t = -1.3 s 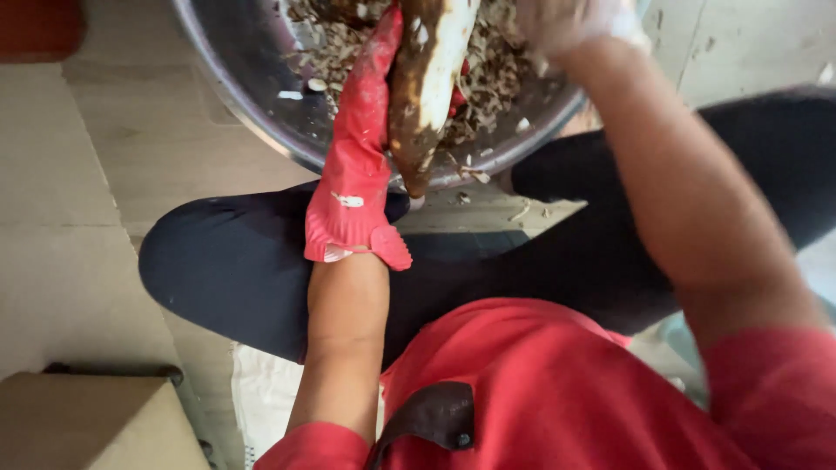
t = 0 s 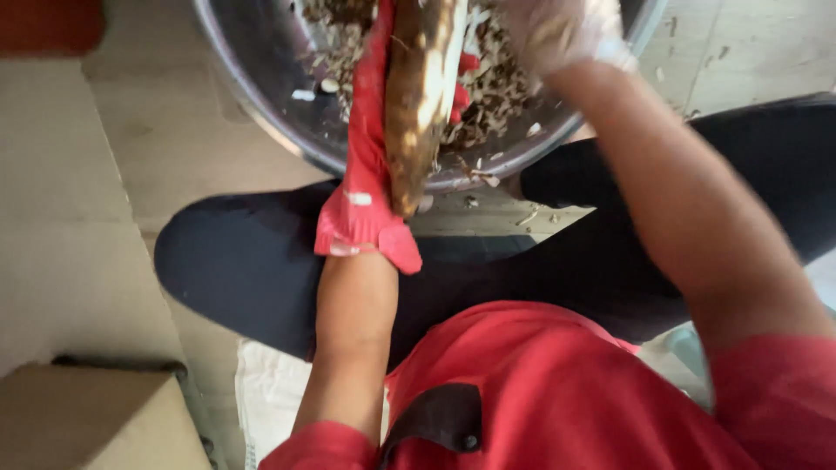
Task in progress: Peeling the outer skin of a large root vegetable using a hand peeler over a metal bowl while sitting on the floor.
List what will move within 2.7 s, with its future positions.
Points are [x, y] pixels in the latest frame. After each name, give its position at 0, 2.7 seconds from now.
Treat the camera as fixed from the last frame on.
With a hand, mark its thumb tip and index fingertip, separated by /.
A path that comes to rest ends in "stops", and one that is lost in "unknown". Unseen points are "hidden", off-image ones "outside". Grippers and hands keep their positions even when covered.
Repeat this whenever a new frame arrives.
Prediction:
large brown root vegetable: [421, 91] [408, 104]
left hand: [420, 45]/[452, 60] [390, 48]/[413, 54]
right hand: [519, 28]/[530, 26] [467, 86]/[486, 93]

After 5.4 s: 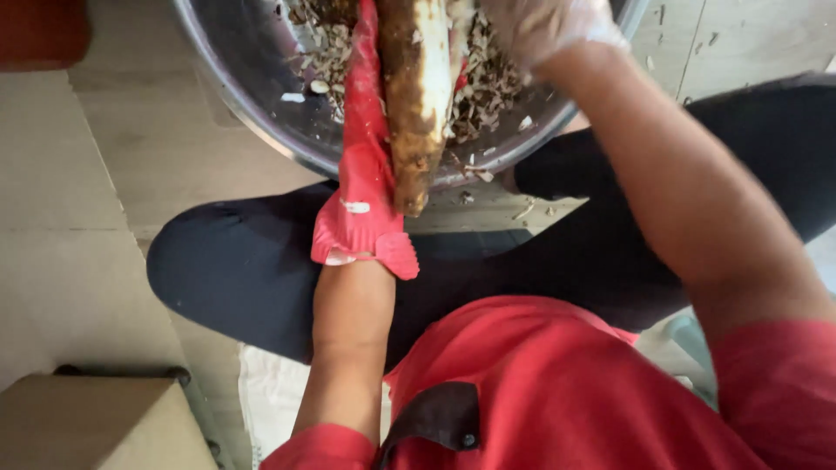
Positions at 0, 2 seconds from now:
left hand: [359, 42]/[408, 29] [340, 21]/[434, 42]
right hand: [498, 29]/[486, 36] [441, 75]/[451, 49]

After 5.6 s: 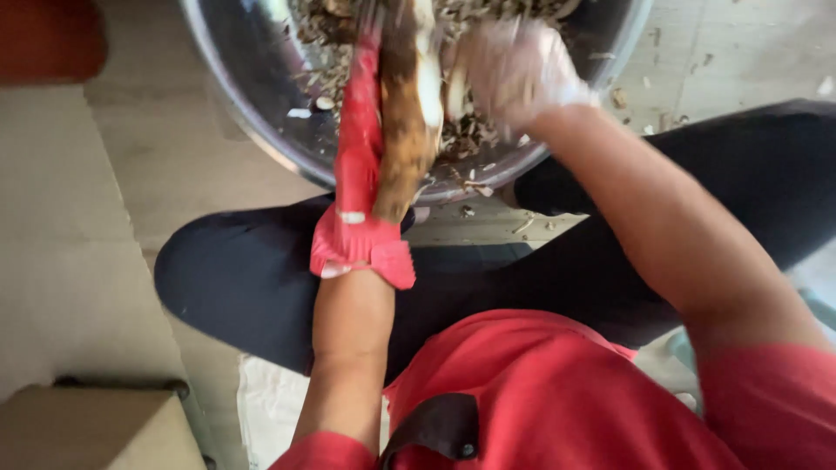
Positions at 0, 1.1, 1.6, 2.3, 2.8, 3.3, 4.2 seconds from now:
large brown root vegetable: [411, 98] [436, 83] [429, 90] [400, 79] [418, 87] [422, 90] [417, 94]
metal hand peeler: [411, 29] hidden hidden [409, 52] [432, 8] [430, 9] [425, 9]
left hand: outside [399, 25]/[454, 23] [377, 25]/[449, 14] [347, 12]/outside [373, 12]/outside [378, 26]/outside [370, 27]/[411, 4]
right hand: [478, 90]/[475, 71] outside [486, 1]/[489, 26] [487, 53]/[489, 66] [495, 1]/outside [512, 19]/[503, 9] [473, 64]/[486, 86]

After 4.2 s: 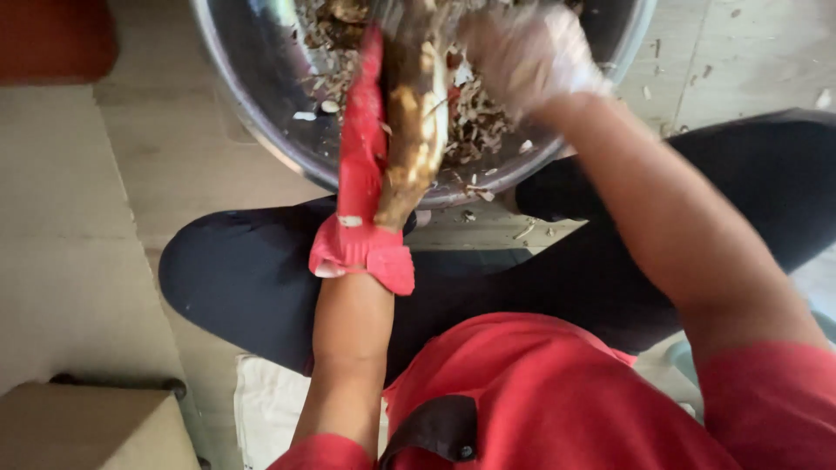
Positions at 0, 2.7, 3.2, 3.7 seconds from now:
large brown root vegetable: [415, 102] [403, 107] [381, 103] [400, 111]
metal hand peeler: [425, 20] hidden [403, 35] [414, 36]
left hand: [370, 37]/[411, 16] [365, 51]/[388, 61] [343, 38]/[378, 18] [345, 62]/[397, 29]
right hand: [471, 73]/[484, 94] [494, 45]/[500, 37] [464, 51]/[473, 57] [488, 52]/[486, 59]

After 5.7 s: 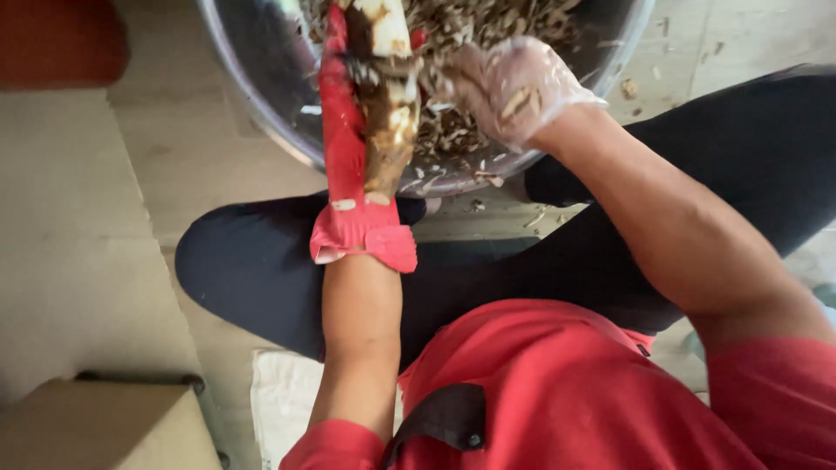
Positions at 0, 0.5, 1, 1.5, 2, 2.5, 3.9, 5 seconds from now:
large brown root vegetable: [391, 89] [398, 98] [376, 92] [393, 105] [406, 99] [388, 104] [390, 101] [416, 92]
metal hand peeler: [398, 70] [392, 39] [401, 58] [411, 48] [424, 36] [411, 46] [409, 59] [415, 42]
left hand: outside [358, 40]/[391, 65] outside [456, 54]/[470, 67] [345, 31]/[387, 16] [335, 45]/[384, 15] [342, 38]/[382, 16] [374, 56]/[407, 46]
right hand: [461, 80]/[475, 81] [494, 18]/[487, 45] [471, 78]/[476, 82] [485, 55]/[478, 24] [458, 68]/[471, 45] [479, 81]/[496, 63] [465, 78]/[474, 75] [467, 58]/[485, 40]

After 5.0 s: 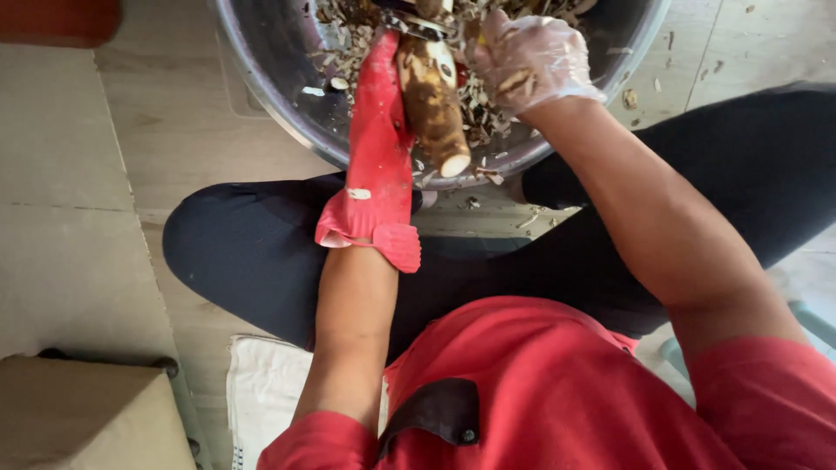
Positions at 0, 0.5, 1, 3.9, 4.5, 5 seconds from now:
large brown root vegetable: [428, 76] [405, 71] [417, 75] [435, 68] [422, 59] [432, 61]
metal hand peeler: [428, 25] [465, 58] [417, 65] [413, 37] outside hidden
left hand: [389, 33]/[423, 27] [362, 18]/[404, 7] [380, 21]/[441, 27] [412, 41]/[437, 50] [395, 13]/[436, 17] [395, 14]/[453, 33]
right hand: [480, 47]/[499, 31] [492, 55]/[500, 53] [496, 113]/[503, 106] [489, 43]/[506, 54] [502, 38]/[515, 42] [530, 21]/[534, 17]

